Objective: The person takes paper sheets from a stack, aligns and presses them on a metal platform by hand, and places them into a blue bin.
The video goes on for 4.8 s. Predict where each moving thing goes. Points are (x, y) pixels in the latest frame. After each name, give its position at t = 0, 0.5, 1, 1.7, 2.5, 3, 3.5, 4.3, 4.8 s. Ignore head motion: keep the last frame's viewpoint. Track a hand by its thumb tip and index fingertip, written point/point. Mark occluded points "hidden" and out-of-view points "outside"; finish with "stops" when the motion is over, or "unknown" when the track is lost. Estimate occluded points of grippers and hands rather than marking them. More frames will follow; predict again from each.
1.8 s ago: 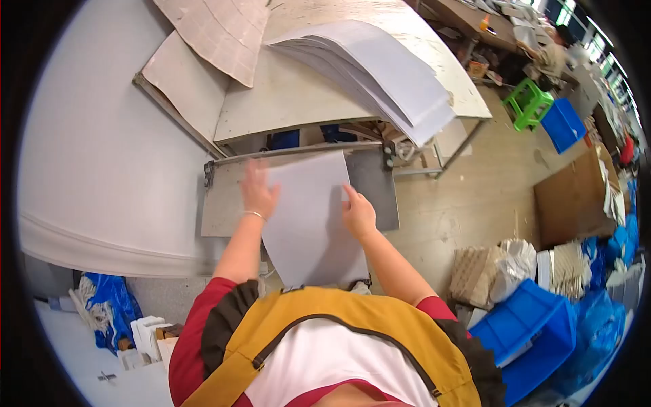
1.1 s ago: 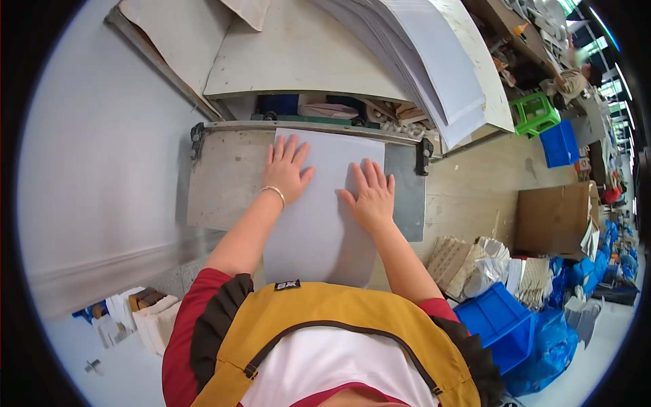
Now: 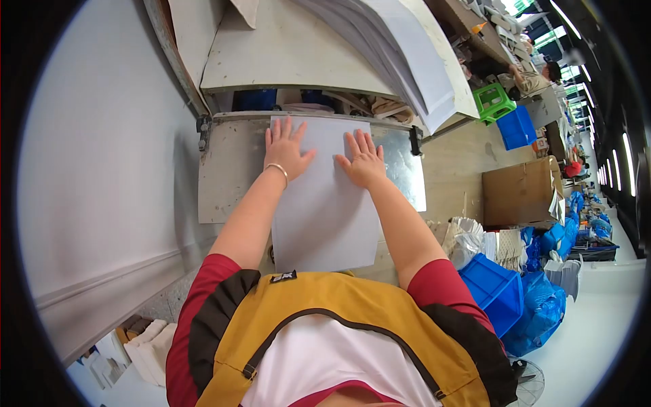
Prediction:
white paper sheet: (323, 193) (326, 193) (325, 189) (320, 215) (324, 201) (348, 201) (332, 192) (337, 204) (413, 231)
left hand: (307, 146)/(297, 122) (307, 159)/(294, 130) (308, 159)/(295, 132) (305, 172)/(293, 141) unknown

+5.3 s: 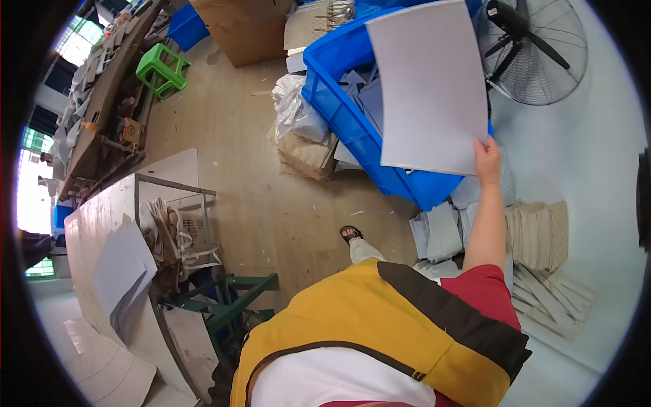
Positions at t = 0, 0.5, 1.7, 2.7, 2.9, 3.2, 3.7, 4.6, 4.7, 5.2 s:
white paper sheet: (431, 90) (383, 100) hidden hidden hidden hidden hidden hidden hidden hidden
white paper sheet: (120, 263) (120, 263) (114, 274) (113, 268) (114, 271) (117, 269) (118, 260) (154, 308) (169, 333) (225, 353)
left hand: (233, 353)/(228, 355) (254, 338)/(251, 338) (192, 346)/(185, 348) (193, 346)/(185, 347) (187, 345)/(181, 347) (150, 311)/(143, 309) (117, 289)/(109, 294) (158, 344)/(159, 333) (173, 369)/(169, 355) (216, 386)/(204, 390)
right hand: (474, 141)/(474, 132) (368, 139)/(374, 125) (138, 277)/(126, 271) (118, 255)/(124, 250) (123, 264)/(127, 259) (136, 266)/(137, 265) (130, 245)/(131, 245) (164, 337)/(164, 334) (198, 370)/(198, 366) (201, 362)/(186, 353)

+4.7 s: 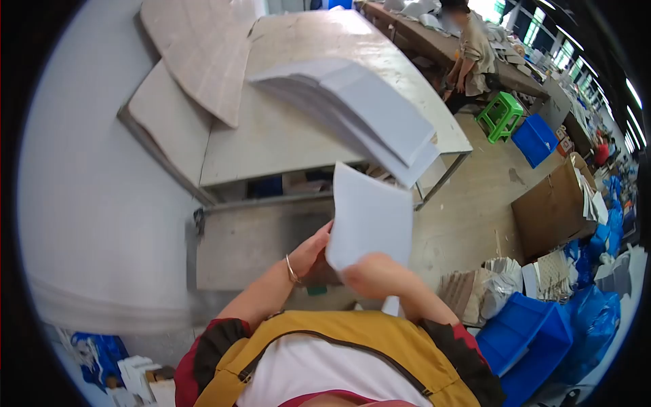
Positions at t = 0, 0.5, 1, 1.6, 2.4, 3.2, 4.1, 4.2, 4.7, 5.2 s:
white paper sheet: (372, 224) (299, 269) (304, 272) (296, 275) (297, 269) (296, 283) (295, 276) (293, 274) (321, 261) (294, 252)
left hand: (334, 232)/(343, 220) (263, 257)/(248, 234) (285, 243)/(276, 221) (283, 235)/(275, 213) (276, 234)/(272, 216) (271, 242)/(268, 228) (271, 252)/(250, 229) (271, 250)/(249, 229) (227, 245)/(231, 242) (274, 280)/(269, 255)
right hand: (353, 282)/(357, 282) (302, 243)/(309, 219) unknown

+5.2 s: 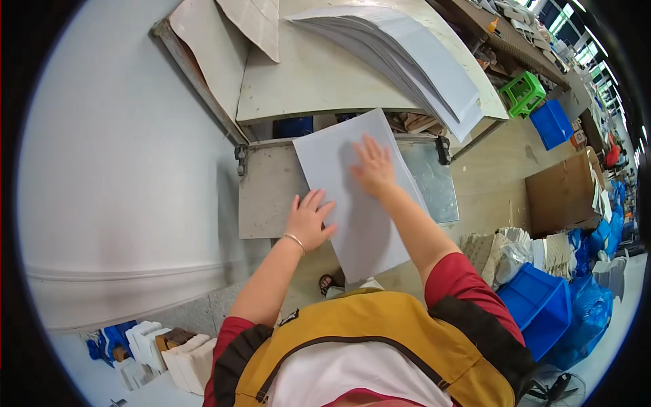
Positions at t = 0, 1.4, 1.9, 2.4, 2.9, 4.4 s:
white paper sheet: (358, 193) (353, 212) (356, 211) (356, 213) (353, 222) (351, 237)
left hand: (336, 224)/(331, 196) (345, 177)/(333, 152) (345, 178)/(326, 152) (346, 178)/(327, 152) (334, 199)/(321, 177) (342, 190)/(338, 200)

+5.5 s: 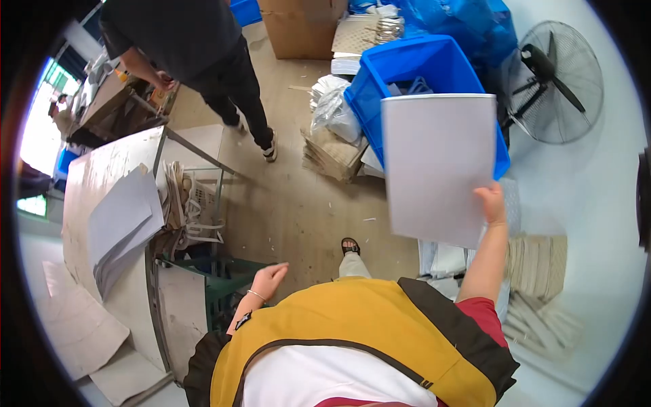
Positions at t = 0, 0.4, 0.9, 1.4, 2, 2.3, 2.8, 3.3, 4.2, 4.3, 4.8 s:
white paper sheet: (439, 168) (432, 128) (432, 128) hidden hidden hidden hidden hidden hidden hidden hidden
white paper sheet: (120, 209) (120, 209) (120, 209) (120, 209) (118, 221) (117, 219) (108, 192) (120, 235) (136, 116) (133, 137) (106, 257)
thin white paper sheet: hidden hidden hidden hidden hidden hidden hidden hidden (116, 303) (129, 313) (134, 318)
left hand: (281, 266)/(284, 264) (273, 296)/(271, 297) (223, 301)/(222, 295) (178, 334)/(170, 337) (181, 338)/(172, 340) (181, 338)/(171, 340) (179, 337)/(171, 339) (132, 272)/(133, 279) (104, 331)/(109, 331) (119, 336)/(122, 337) (142, 318)/(139, 320)
right hand: (477, 190)/(475, 179) (469, 114)/(480, 103) (346, 237)/(344, 231) (181, 209)/(180, 200) (143, 217)/(132, 213) (140, 219)/(137, 214) (118, 198)/(123, 193) (122, 238)/(126, 234) (158, 95)/(166, 89) (151, 119)/(160, 109) (115, 263)/(121, 264)

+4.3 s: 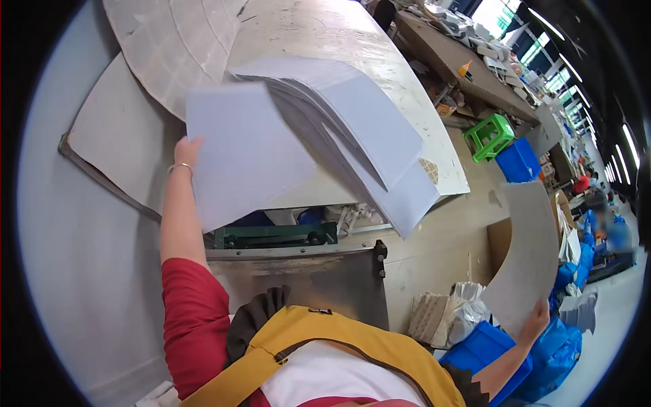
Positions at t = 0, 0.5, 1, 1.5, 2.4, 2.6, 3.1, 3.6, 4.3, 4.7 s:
white paper sheet: (525, 256) (485, 312) (311, 308) (298, 314) (277, 323) (277, 321) (276, 315) (276, 317) (275, 328) (272, 331)
thin white paper sheet: (244, 153) (239, 164) (238, 172) stops
left hand: (203, 136)/(198, 135) (249, 187)/(240, 175) (300, 308)/(299, 286) unknown
right hand: (541, 301)/(541, 297) (495, 342)/(493, 350) (281, 368)/(267, 355) unknown

